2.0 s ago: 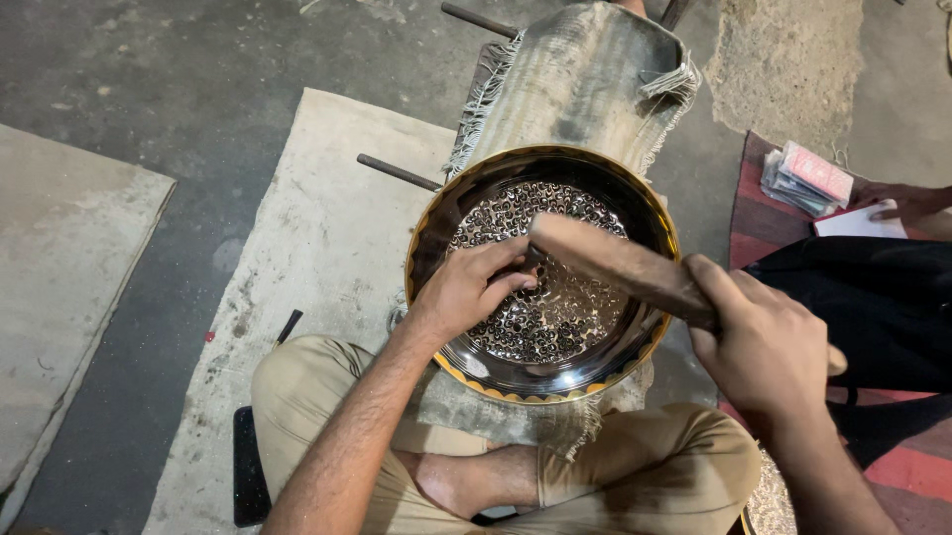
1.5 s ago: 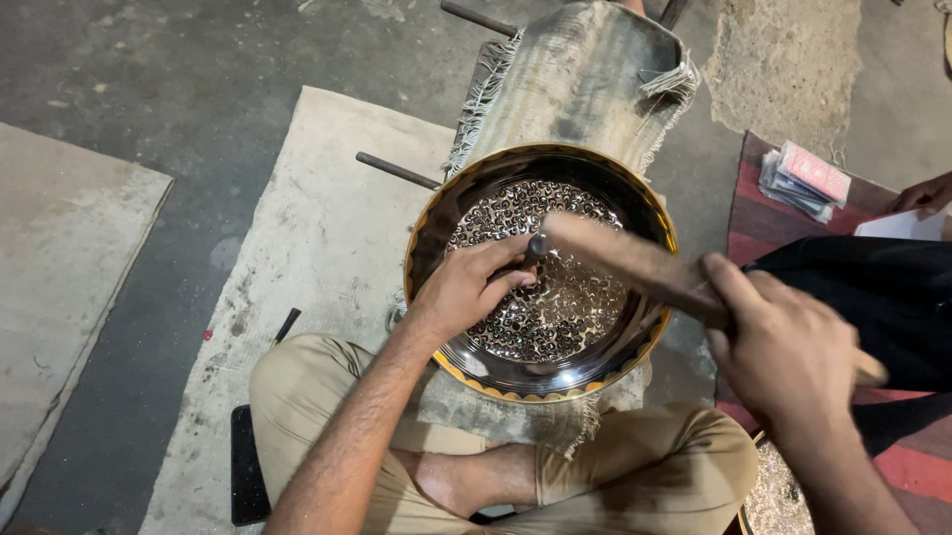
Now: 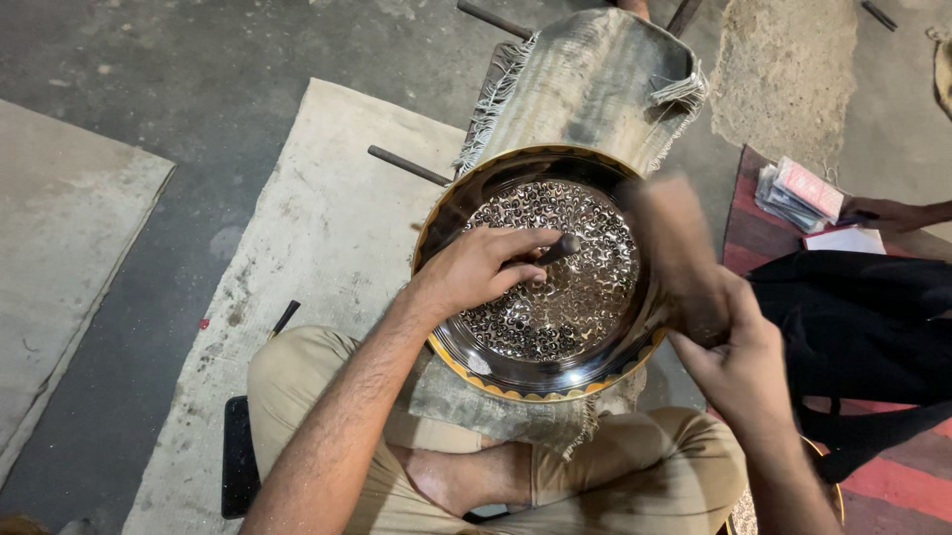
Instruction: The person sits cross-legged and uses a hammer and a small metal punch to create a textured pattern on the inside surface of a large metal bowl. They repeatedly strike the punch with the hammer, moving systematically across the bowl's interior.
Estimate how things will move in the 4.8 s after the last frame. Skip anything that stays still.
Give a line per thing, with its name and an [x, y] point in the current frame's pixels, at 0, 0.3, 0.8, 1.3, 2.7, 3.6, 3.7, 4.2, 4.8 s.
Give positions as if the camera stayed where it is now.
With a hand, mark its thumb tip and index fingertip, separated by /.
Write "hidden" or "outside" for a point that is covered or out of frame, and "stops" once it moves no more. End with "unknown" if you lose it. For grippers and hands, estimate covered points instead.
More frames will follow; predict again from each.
wooden mallet stick: [684, 265] [651, 282] [654, 290] [706, 288] [689, 340] [668, 306] [736, 299] [696, 317] [736, 326]
small dark metal punch: [555, 251] [554, 254] [555, 252] [558, 254] [577, 255] stops
left hand: [547, 277]/[563, 231] [544, 278]/[562, 234] [545, 278]/[564, 236] [545, 278]/[563, 239] [557, 282]/[585, 241] [556, 286]/[591, 245] stops
right hand: [678, 329]/[704, 272] [675, 335]/[698, 274] [678, 342]/[712, 282] [685, 349]/[717, 290] [654, 399]/[706, 352] [672, 359]/[711, 307] [672, 358]/[719, 307] [676, 367]/[720, 315] [675, 377]/[722, 325]

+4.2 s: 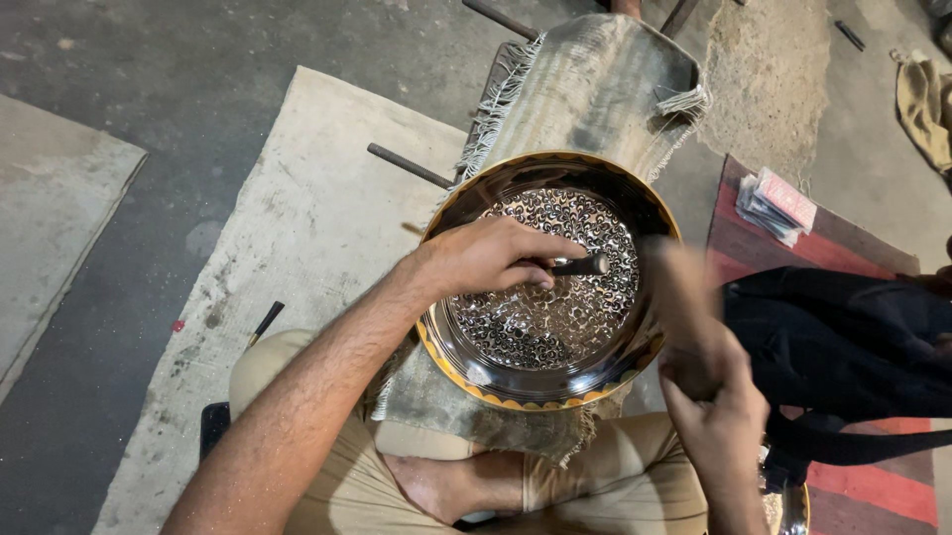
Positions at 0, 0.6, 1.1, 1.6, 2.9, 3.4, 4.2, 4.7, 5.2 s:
wooden mallet stick: [686, 322] [724, 333] [686, 328] [681, 327] [671, 322] [661, 338] [725, 351] [699, 357] [769, 394]
small dark metal punch: [580, 266] [578, 265] [577, 262] [577, 253] [587, 273] [587, 273] [591, 270] [605, 272] [605, 283]
left hand: [553, 289]/[587, 255] [555, 290]/[593, 253] [554, 284]/[588, 247] [556, 277]/[589, 237] [556, 292]/[593, 262] [557, 292]/[593, 264] [558, 287]/[595, 259] [573, 293]/[611, 260] [566, 294]/[606, 274]
right hand: [666, 372]/[709, 322] [665, 381]/[710, 331] [688, 386]/[726, 333] [680, 382]/[714, 327] [649, 371]/[699, 332] [651, 381]/[704, 341] [664, 387]/[728, 350] [650, 404]/[707, 358] [648, 401]/[719, 380]

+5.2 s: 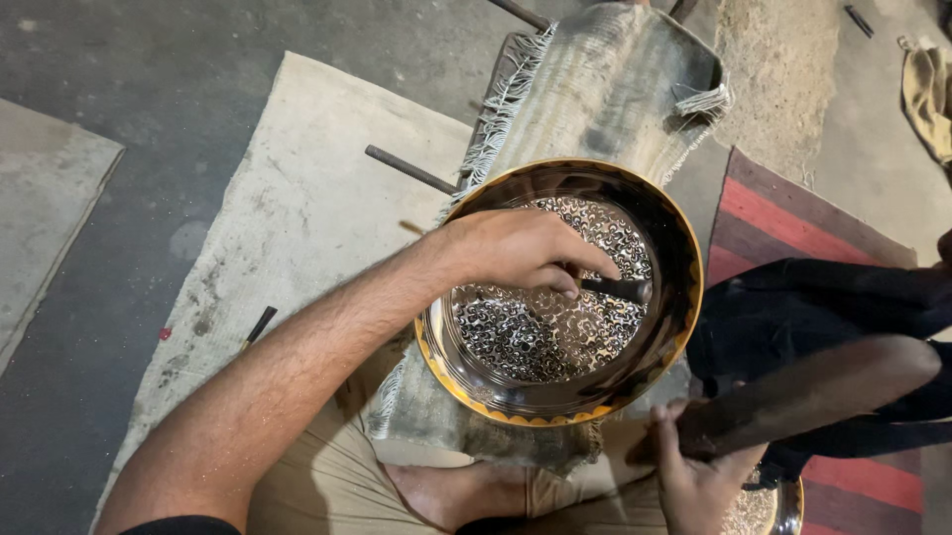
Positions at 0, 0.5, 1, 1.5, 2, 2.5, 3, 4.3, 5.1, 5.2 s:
wooden mallet stick: [781, 404] [689, 362] [697, 375] [712, 385] [685, 365] [685, 350] [678, 313] [684, 262] [683, 293] [689, 296]
small dark metal punch: [614, 288] [615, 289] [614, 291] [614, 292] [612, 288] [612, 273] [567, 245] [562, 238] stops
left hand: [573, 300]/[616, 279] [573, 297]/[618, 279] [574, 298]/[621, 282] [576, 302]/[620, 283] [579, 301]/[617, 278] [575, 290]/[611, 261] [557, 273]/[571, 228] [559, 264]/[571, 217] stops
right hand: [655, 408]/[728, 388] [649, 410]/[708, 379] [655, 413]/[723, 387] [652, 418]/[714, 384] [664, 422]/[721, 377] [671, 415]/[721, 366] [681, 374]/[722, 312] [689, 332]/[731, 264] [702, 347]/[723, 285] [714, 353]/[726, 285]

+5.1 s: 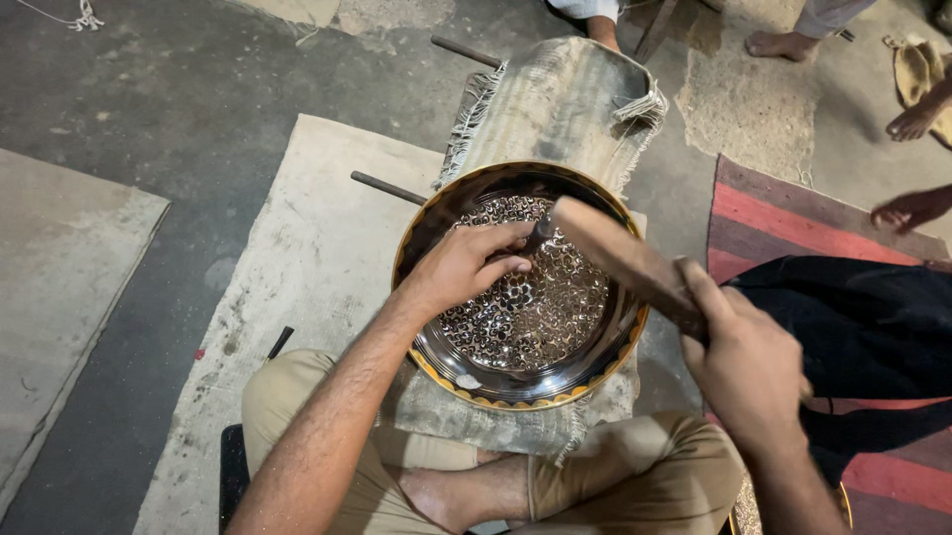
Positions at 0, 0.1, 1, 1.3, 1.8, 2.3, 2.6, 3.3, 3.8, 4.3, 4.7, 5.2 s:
wooden mallet stick: [654, 282] [663, 285] [677, 301] [730, 299] [740, 285] [656, 290] [697, 292] [704, 311] [695, 312] [733, 307] [708, 304] [662, 276]
small dark metal punch: [535, 238] [537, 237] [562, 245] [562, 248] [564, 248] [564, 251] [564, 251] [567, 252] [571, 251] [572, 252] [525, 220] [495, 251]
left hand: [530, 264]/[538, 223] [530, 265]/[540, 223] [547, 273]/[564, 230] [544, 272]/[563, 231] [546, 273]/[565, 234] [548, 274]/[569, 235] [546, 275]/[570, 236] [548, 275]/[572, 238] [550, 277]/[575, 237] [550, 275]/[576, 237] [531, 253]/[528, 207] [505, 268]/[500, 234]
right hand: [681, 333]/[689, 270] [695, 339]/[694, 271] [689, 352]/[722, 297] [683, 327]/[734, 293] [677, 330]/[728, 288] [670, 340]/[702, 286] [671, 339]/[710, 293] [679, 357]/[711, 307] [686, 361]/[728, 314] [682, 348]/[719, 319] [688, 363]/[742, 314] [696, 308]/[690, 259]

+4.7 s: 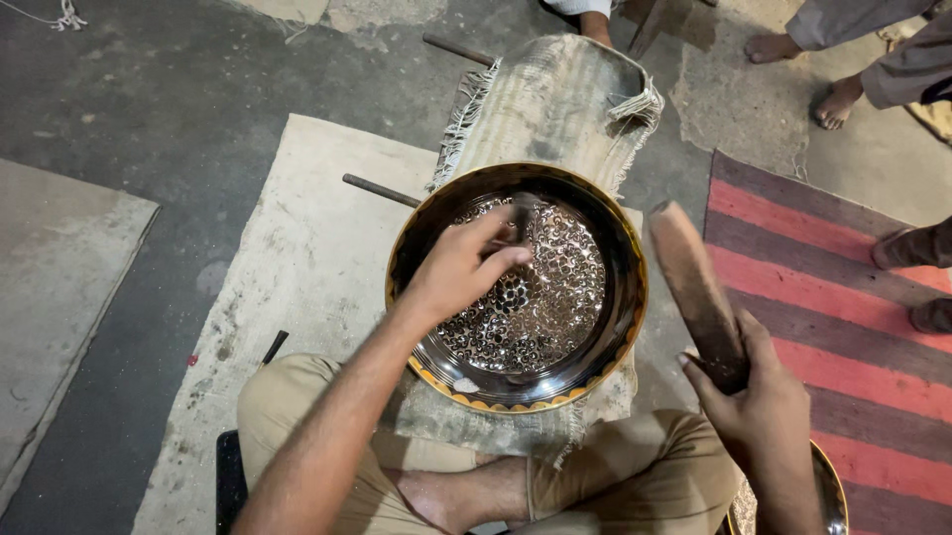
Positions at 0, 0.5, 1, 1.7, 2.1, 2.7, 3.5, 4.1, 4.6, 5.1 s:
wooden mallet stick: [704, 303] [657, 275] [618, 210] [603, 228] [620, 226] [664, 253] [645, 233] [677, 300] [667, 214] [697, 311]
small dark metal punch: [519, 221] [489, 252] [489, 250] [493, 249] [496, 248] [502, 246] [513, 240] [384, 225] [392, 260] [536, 256]
left hand: [525, 255]/[522, 207] [500, 269]/[494, 235] [497, 271]/[486, 232] [495, 271]/[492, 230] [499, 270]/[494, 228] [501, 268]/[500, 225] [517, 266]/[509, 225] [402, 248]/[385, 213] [409, 300]/[397, 261] [533, 289]/[545, 238]
right hand: [684, 363]/[738, 313] [691, 308]/[686, 259] [668, 264]/[647, 188] [665, 280]/[644, 210] [667, 287]/[648, 210] [717, 276]/[672, 219] [683, 282]/[691, 204] [648, 349]/[684, 313] [646, 270]/[687, 223] [637, 372]/[682, 332]

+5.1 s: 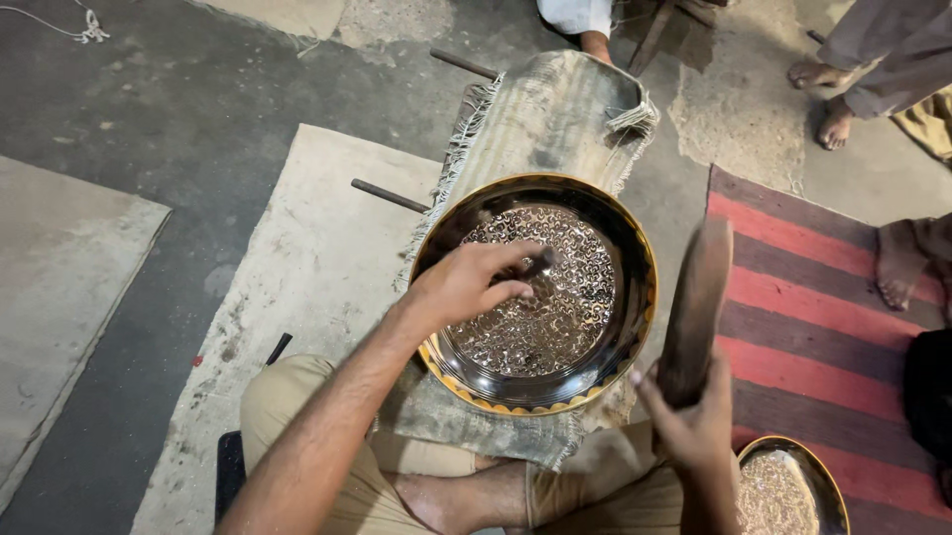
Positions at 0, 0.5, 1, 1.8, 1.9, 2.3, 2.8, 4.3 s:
wooden mallet stick: [695, 320] [719, 317] [642, 301] [673, 316] [639, 325] [652, 324] [647, 323] [737, 297]
right hand: [636, 379]/[681, 340] [650, 363]/[687, 338] [648, 353]/[673, 296] [653, 373]/[687, 316] [653, 375]/[684, 318] [653, 376]/[682, 318] [659, 372]/[691, 316] [660, 330]/[708, 292]

